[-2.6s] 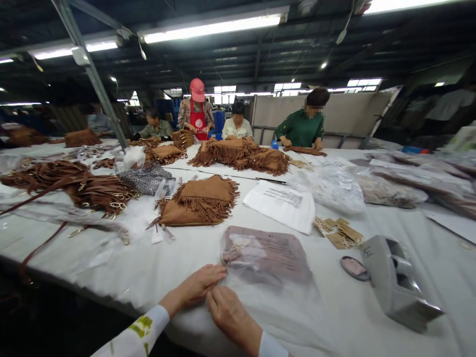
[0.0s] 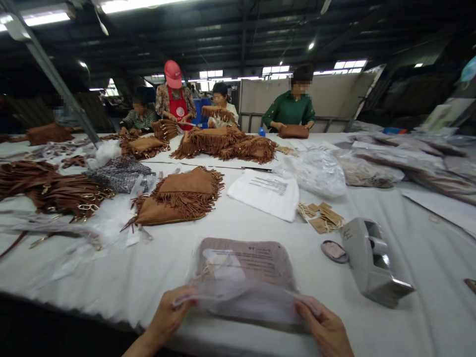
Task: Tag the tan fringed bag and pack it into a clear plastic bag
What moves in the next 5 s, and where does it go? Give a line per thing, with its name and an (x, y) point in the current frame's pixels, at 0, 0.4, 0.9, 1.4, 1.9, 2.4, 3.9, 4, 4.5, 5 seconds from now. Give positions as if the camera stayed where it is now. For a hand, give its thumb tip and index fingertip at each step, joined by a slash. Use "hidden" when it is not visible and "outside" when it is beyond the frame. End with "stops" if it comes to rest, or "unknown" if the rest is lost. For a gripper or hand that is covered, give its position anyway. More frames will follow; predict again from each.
tan fringed bag in clear plastic bag: (244, 276) (242, 273) (241, 282) stops
strip of clear tape: hidden hidden hidden hidden hidden hidden (410, 302) (412, 314) (357, 307) (277, 284)
left hand: (194, 291)/(197, 297) (192, 265)/(194, 271) (188, 274)/(191, 279) (188, 277)/(186, 282) (191, 274)/(187, 279) (249, 330)/(254, 297) (244, 319)/(253, 298) (245, 319)/(254, 299) (247, 322)/(253, 292) (248, 325)/(252, 291)
right hand: (295, 299)/(291, 296) (293, 283)/(295, 302) (295, 287)/(300, 308) (293, 290)/(296, 310) (264, 307)/(252, 292) (265, 308)/(255, 287) (430, 311)/(413, 320) (423, 311)/(410, 325) (363, 315)/(364, 324) (284, 294)/(284, 299)

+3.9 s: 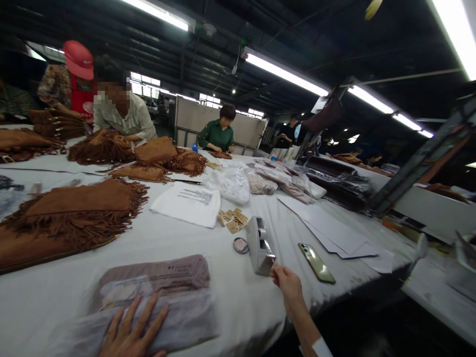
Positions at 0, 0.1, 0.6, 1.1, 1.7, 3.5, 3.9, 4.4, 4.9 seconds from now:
tan fringed bag in clear plastic bag: (152, 302) (156, 301) (154, 303) (156, 302) (155, 302) (152, 306) (152, 306) (159, 299) (140, 314)
strip of clear tape: (273, 262) (274, 269) (245, 277) (193, 284) (191, 289) (194, 299) hidden hidden hidden
strip of clear tape: hidden hidden hidden hidden hidden (270, 254) (266, 276) (184, 268) (83, 311)
left hand: (157, 339)/(168, 309) (157, 339)/(168, 310) (158, 340)/(166, 302) stops
right hand: (277, 262)/(273, 272) (275, 264)/(271, 277) (244, 279)/(246, 287) (195, 290)/(195, 295) (189, 290)/(189, 289) (271, 251)/(272, 254) (264, 272)/(266, 281) (184, 271)/(186, 272) (81, 312)/(96, 316)

